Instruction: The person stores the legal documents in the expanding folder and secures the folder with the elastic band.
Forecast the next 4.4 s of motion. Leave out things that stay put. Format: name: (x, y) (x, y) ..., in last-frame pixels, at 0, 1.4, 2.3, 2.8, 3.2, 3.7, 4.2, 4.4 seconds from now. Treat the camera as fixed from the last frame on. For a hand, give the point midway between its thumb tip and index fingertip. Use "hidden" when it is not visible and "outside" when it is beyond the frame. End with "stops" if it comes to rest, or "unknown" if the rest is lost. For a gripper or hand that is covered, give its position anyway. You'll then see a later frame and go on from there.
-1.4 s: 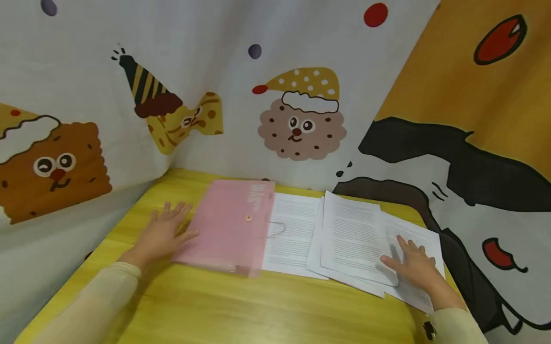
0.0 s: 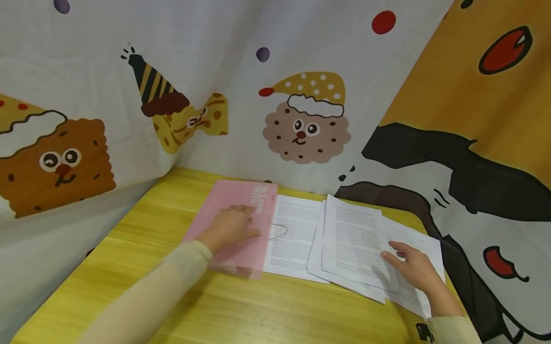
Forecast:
left hand: (258, 221) (277, 226) (274, 231) (274, 229) (271, 218) (265, 211) (255, 195) (250, 193)

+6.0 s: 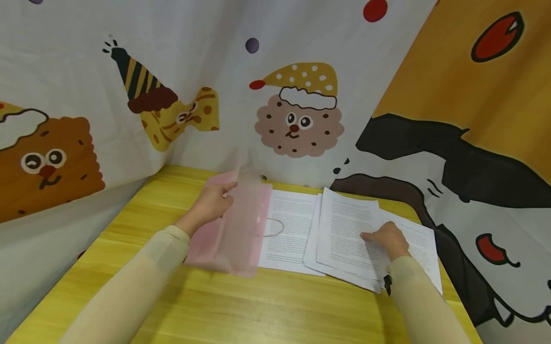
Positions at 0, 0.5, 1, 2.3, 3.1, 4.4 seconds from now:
printed white document: (350, 233) (359, 236) hidden (360, 231) (332, 227) (308, 228)
right hand: (380, 234) (391, 232) unknown

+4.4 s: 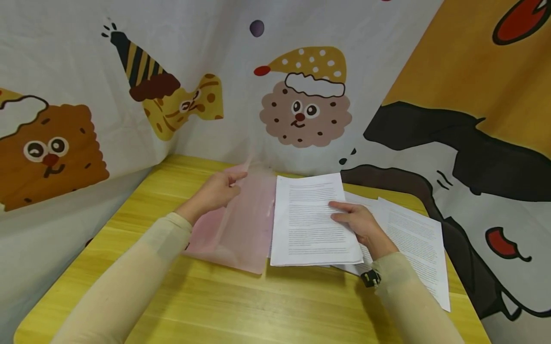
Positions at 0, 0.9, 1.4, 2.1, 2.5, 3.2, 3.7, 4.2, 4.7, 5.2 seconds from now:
printed white document: (313, 221) (306, 226) (307, 224) (309, 222) (312, 233) (318, 221) (310, 229) (340, 250) (318, 241) (291, 222)
right hand: (331, 210) (323, 213) (320, 210) (320, 209) (322, 212) (329, 206) (321, 211) (346, 225) (328, 223) (312, 212)

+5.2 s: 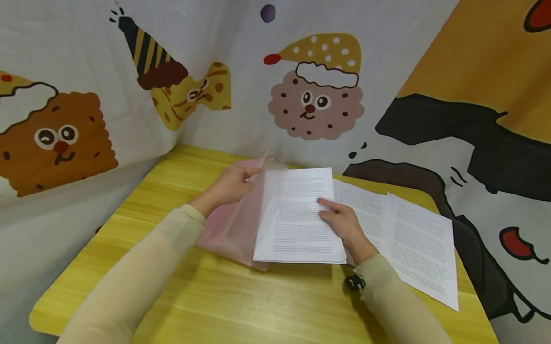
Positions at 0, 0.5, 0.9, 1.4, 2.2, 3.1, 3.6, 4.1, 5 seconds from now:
pink expanding folder: (238, 216) (236, 216) (242, 216) (243, 216) (250, 217) stops
printed white document: (299, 216) (289, 218) (276, 221) (272, 220) (261, 216) stops
printed white document: (362, 216) (362, 216) (362, 216) (362, 216) (362, 216) (362, 216) (362, 216) (365, 234) (386, 213)
left hand: (258, 175) (260, 175) (265, 178) (264, 179) (266, 178) (268, 180) (268, 182) (267, 181) (264, 179)
right hand: (320, 206) (314, 208) (297, 206) (304, 217) (287, 213) (407, 227) (392, 231) (390, 231) (397, 213)

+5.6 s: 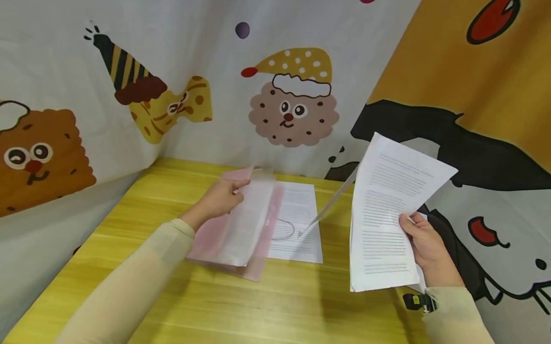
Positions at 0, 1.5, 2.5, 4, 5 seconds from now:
pink expanding folder: (237, 225) (236, 223) (233, 224) (230, 225) (224, 225)
printed white document: (389, 212) (345, 235) (350, 220) (306, 221) (276, 220)
right hand: (401, 212) (373, 234) (370, 211) (325, 210) (298, 213)

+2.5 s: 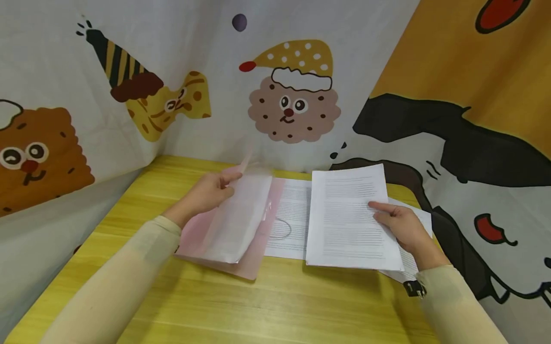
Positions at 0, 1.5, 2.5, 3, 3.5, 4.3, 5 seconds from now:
printed white document: (351, 218) (306, 220) (274, 220) (259, 223) (254, 222) (246, 222) (248, 226)
left hand: (238, 182) (242, 185) (247, 190) (250, 189) (250, 188) (251, 188) (257, 197)
right hand: (372, 209) (326, 208) (299, 211) (278, 212) (279, 218) (263, 214) (327, 209)

